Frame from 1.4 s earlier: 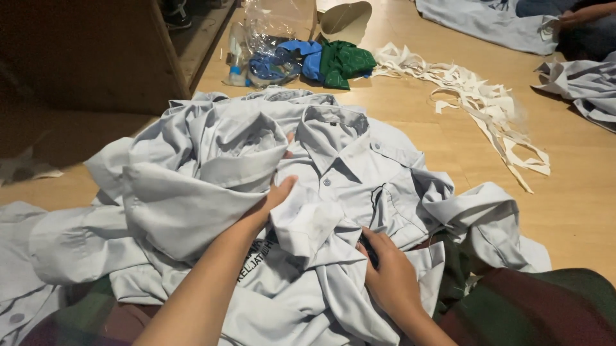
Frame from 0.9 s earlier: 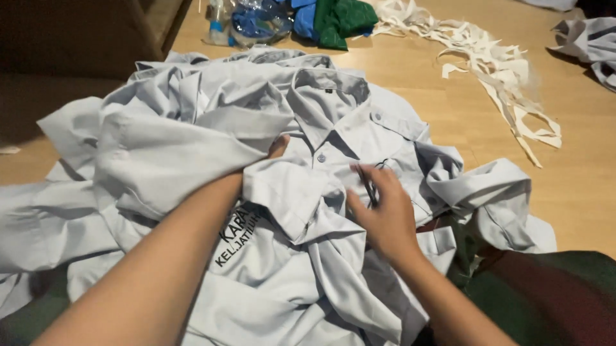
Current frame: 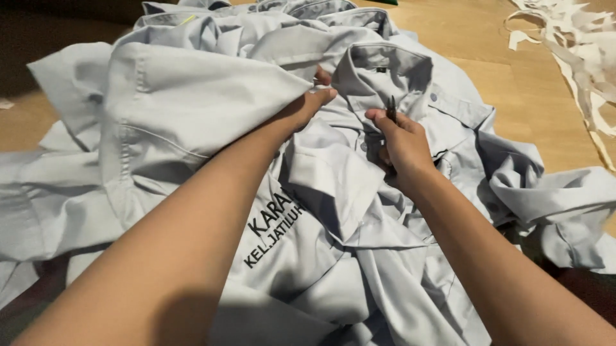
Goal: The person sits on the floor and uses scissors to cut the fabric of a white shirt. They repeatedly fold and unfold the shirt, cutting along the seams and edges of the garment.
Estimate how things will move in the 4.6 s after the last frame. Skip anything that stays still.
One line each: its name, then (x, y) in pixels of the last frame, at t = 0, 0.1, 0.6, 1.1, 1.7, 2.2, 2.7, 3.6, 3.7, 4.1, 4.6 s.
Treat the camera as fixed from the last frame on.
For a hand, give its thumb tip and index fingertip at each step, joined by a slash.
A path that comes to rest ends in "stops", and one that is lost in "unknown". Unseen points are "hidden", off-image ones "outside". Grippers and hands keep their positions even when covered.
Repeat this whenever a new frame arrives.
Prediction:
black thread snips: (392, 113) (389, 114) (409, 143) (437, 217) (438, 236) (425, 209) (412, 205) (391, 174) (387, 175) (395, 184) (407, 202)
white collared shirt with black emblem: (342, 183) (339, 181) (350, 192) (362, 205) (364, 200) (360, 201) (362, 200) (340, 205) (342, 206) (345, 208) (354, 204)
left hand: (337, 92)/(329, 81) (338, 89)/(329, 87) (335, 78)/(338, 81) (397, 185)/(385, 169) (378, 196)/(367, 167) (384, 168)/(355, 132) (382, 161)/(373, 161) (359, 154)/(357, 154) (358, 162)/(357, 157) (357, 163)/(356, 159) (365, 177)/(357, 163)
right hand: (380, 117)/(369, 117) (376, 116)/(366, 116) (395, 140)/(388, 131) (417, 221)/(407, 215) (426, 229)/(410, 224) (404, 212)/(398, 203) (396, 199)/(394, 195) (363, 171)/(370, 170) (361, 170)/(365, 171) (372, 181)/(373, 176) (386, 203)/(383, 203)

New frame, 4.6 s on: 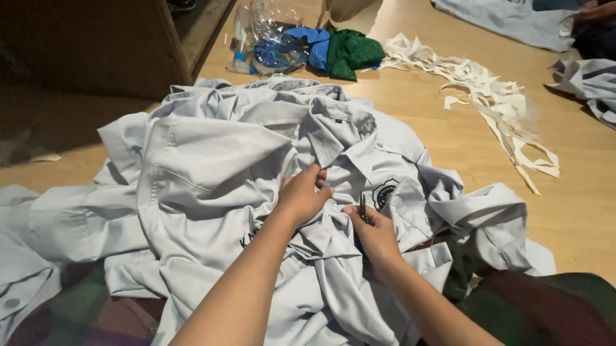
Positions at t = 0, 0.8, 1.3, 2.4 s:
black thread snips: (362, 209) (384, 229) (374, 222) (462, 187)
left hand: (329, 192)/(323, 182) (326, 194)/(324, 180) (329, 196)/(326, 181) (334, 199)/(326, 168)
right hand: (346, 210)/(345, 211) (367, 230)/(360, 232) (356, 220)/(354, 238) (440, 184)/(465, 173)

